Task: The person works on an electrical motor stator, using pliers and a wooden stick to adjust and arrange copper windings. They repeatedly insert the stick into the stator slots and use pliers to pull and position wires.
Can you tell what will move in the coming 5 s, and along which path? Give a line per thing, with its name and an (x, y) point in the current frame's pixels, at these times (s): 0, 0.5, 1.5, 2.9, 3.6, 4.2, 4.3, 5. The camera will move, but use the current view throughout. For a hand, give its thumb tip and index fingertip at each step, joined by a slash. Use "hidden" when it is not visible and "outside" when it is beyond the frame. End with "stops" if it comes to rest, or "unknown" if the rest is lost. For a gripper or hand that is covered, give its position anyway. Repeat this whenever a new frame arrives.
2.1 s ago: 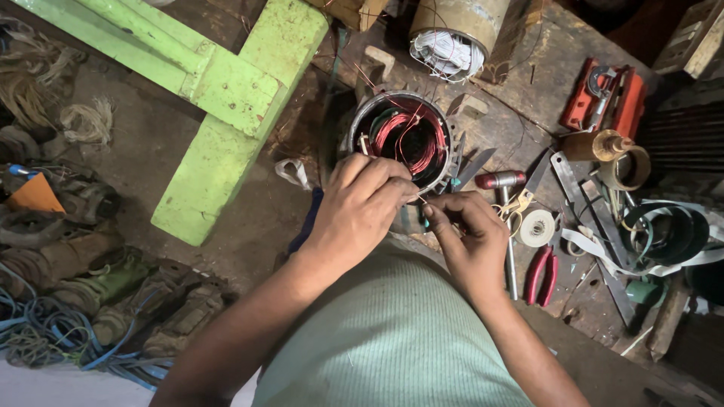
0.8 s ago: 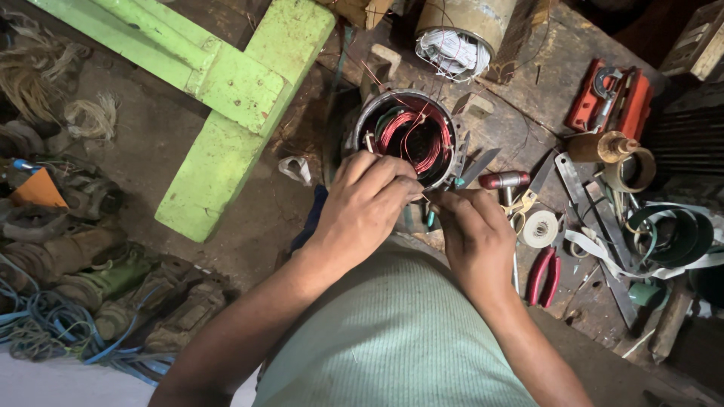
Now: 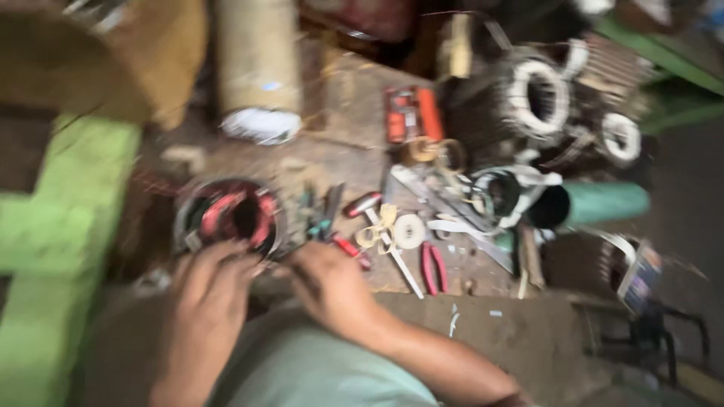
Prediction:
scissors with cream handles: (385, 217) (385, 217) (385, 217) (385, 217) (397, 225) (337, 285) (338, 288) (302, 285)
thin white insulation sleeve: (311, 265) (310, 263) (309, 262) (298, 264) (300, 293) (288, 279) hidden hidden
left hand: (248, 274)/(252, 259) (243, 269)/(251, 257) (237, 273)/(247, 257) (241, 266)/(253, 250) (269, 264)/(257, 256) (262, 275)/(256, 264) (253, 282)/(248, 265) (224, 247)/(215, 243)
right hand: (288, 277)/(290, 264) (282, 282)/(277, 263) (276, 278)/(282, 263) (308, 267)/(313, 249) (395, 231)/(391, 242) (356, 317)/(353, 291) (348, 317)/(342, 287) (323, 318)/(327, 296)

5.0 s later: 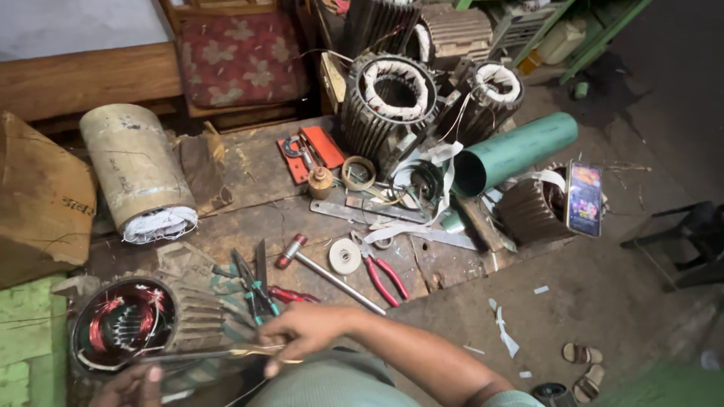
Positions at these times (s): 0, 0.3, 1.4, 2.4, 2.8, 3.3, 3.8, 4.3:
scissors with cream handles: (235, 353) (351, 266) (342, 248) stops
left hand: (167, 346)/(161, 346) (276, 375)/(274, 364) (179, 351)/(165, 331) (172, 322)/(159, 309) (170, 327)/(155, 314) (176, 338)/(170, 332) (176, 337)/(169, 338) (147, 358)/(143, 339)
right hand: (274, 376)/(280, 352) (365, 285)/(373, 274) (215, 306)/(197, 289) (201, 270)/(188, 271) (207, 270)/(192, 274) (207, 298)/(193, 297) (194, 330)/(181, 315) (200, 316)/(194, 307)

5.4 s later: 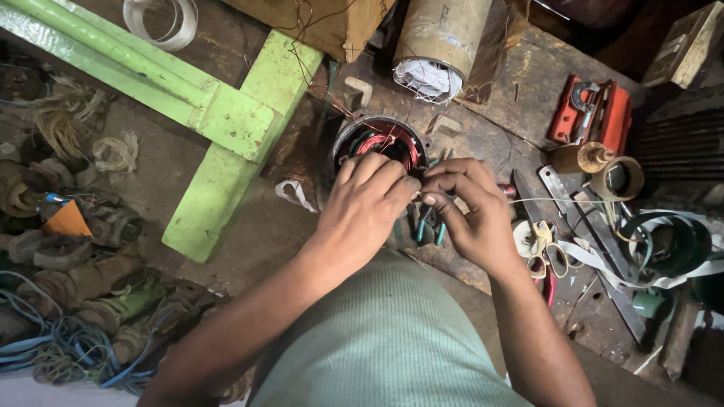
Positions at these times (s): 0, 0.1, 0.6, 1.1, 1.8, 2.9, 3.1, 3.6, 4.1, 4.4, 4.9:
thin white insulation sleeve: (509, 201) (511, 202) (515, 203) (480, 216) (465, 218) (502, 207) stops
left hand: (405, 201)/(411, 188) (404, 203)/(408, 184) (400, 197)/(409, 192) (364, 201)/(365, 189) (347, 186)/(346, 178) (380, 208)/(392, 183) (381, 206)/(391, 180) (385, 206)/(395, 182) (386, 203)/(395, 179) (384, 208)/(395, 185) (388, 199)/(394, 179)
right hand: (427, 198)/(430, 189) (426, 199)/(431, 187) (427, 195)/(432, 188) (393, 200)/(393, 181) (390, 201)/(392, 184) (414, 187)/(416, 182) (415, 184)/(416, 181) stops

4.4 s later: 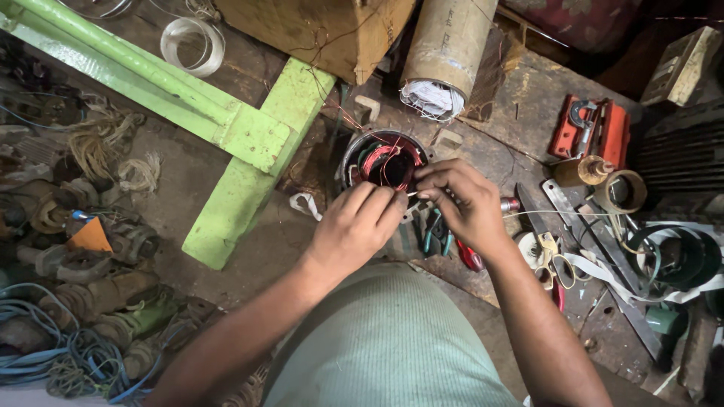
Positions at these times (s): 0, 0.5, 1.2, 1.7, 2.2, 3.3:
thin white insulation sleeve: (505, 215) (506, 216) (505, 220) (490, 218) (488, 207) (485, 197)
left hand: (391, 215)/(401, 192) (395, 208)/(401, 188) (391, 206)/(399, 184) (413, 178)/(424, 171) (427, 187)/(449, 178) (413, 172)/(429, 177)
right hand: (423, 190)/(426, 185) (426, 192)/(424, 186) (425, 189)/(425, 180) (411, 200)/(434, 198) (415, 206)/(440, 195) (417, 206)/(437, 193)

